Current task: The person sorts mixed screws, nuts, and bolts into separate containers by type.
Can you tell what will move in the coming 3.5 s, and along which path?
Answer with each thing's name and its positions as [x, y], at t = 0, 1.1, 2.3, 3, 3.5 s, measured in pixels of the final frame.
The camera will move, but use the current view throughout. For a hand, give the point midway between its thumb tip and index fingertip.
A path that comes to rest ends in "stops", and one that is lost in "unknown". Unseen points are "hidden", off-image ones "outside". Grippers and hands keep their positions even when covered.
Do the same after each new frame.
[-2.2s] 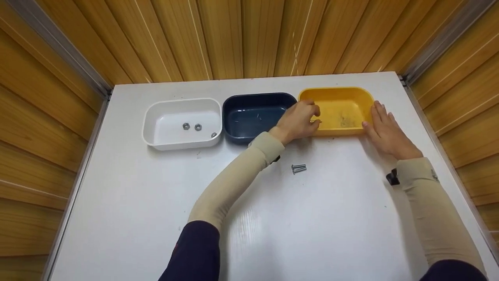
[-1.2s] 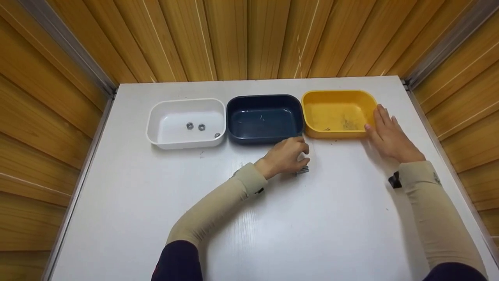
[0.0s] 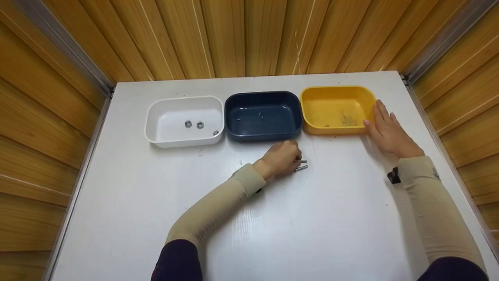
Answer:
silver bolt: [302, 162] [303, 160] [310, 147] [321, 126] [331, 103]
left hand: [302, 164] [300, 163] [313, 151] [323, 130] [333, 108]

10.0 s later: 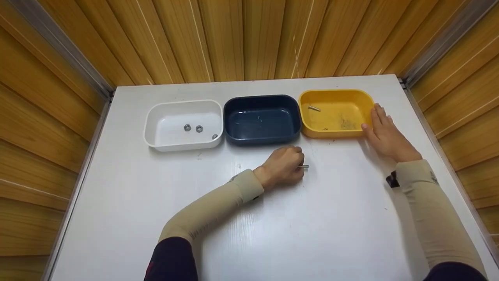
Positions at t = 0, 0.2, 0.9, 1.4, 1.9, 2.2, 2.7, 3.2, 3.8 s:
silver bolt: [303, 166] [305, 164] [312, 141] [315, 133] [312, 125] [312, 120] [318, 113] [322, 112] [324, 111]
left hand: [301, 171] [303, 168] [314, 145] [316, 137] [314, 130] [314, 125] [318, 119] [324, 117] [327, 117]

